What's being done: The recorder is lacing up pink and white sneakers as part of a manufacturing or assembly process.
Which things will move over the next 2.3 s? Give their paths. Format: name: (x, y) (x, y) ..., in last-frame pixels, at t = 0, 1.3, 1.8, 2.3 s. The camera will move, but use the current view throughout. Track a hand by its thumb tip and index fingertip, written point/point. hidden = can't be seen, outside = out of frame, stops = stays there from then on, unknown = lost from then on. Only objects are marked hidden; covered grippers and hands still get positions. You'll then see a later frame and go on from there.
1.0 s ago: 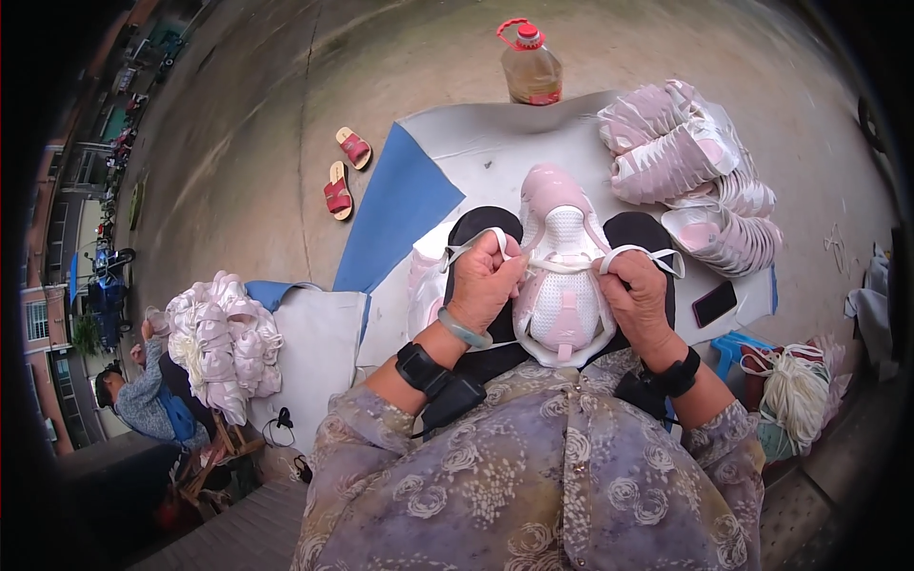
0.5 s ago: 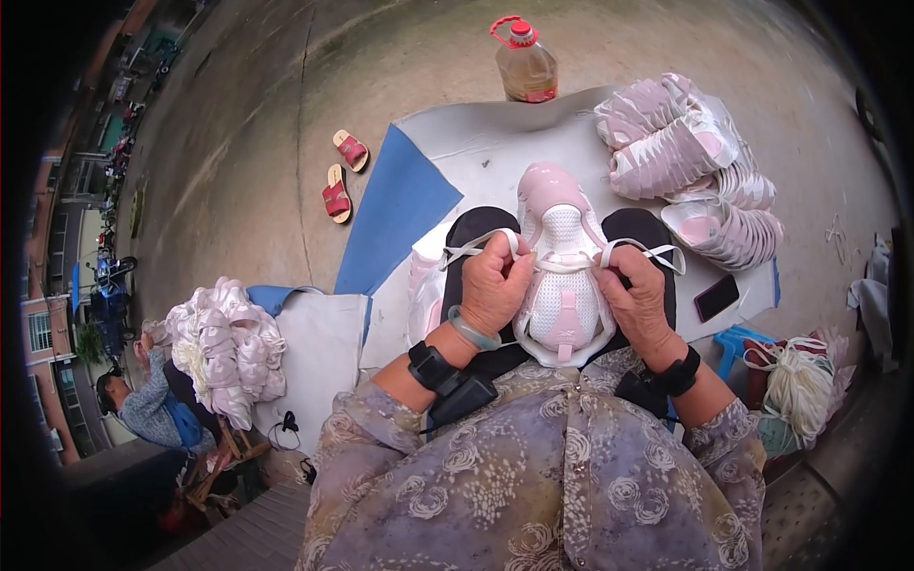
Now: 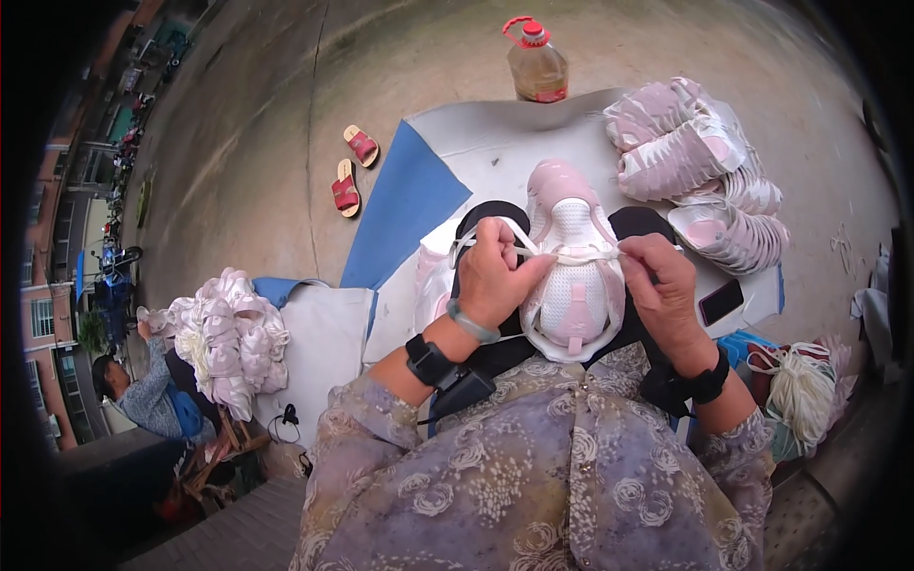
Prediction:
left hand: (545, 260)/(517, 245) (533, 276)/(534, 246) (529, 252)/(508, 236) (514, 231)/(516, 207)
right hand: (624, 261)/(625, 253) (600, 300)/(603, 301) (703, 368)/(707, 360) (630, 321)/(627, 295)

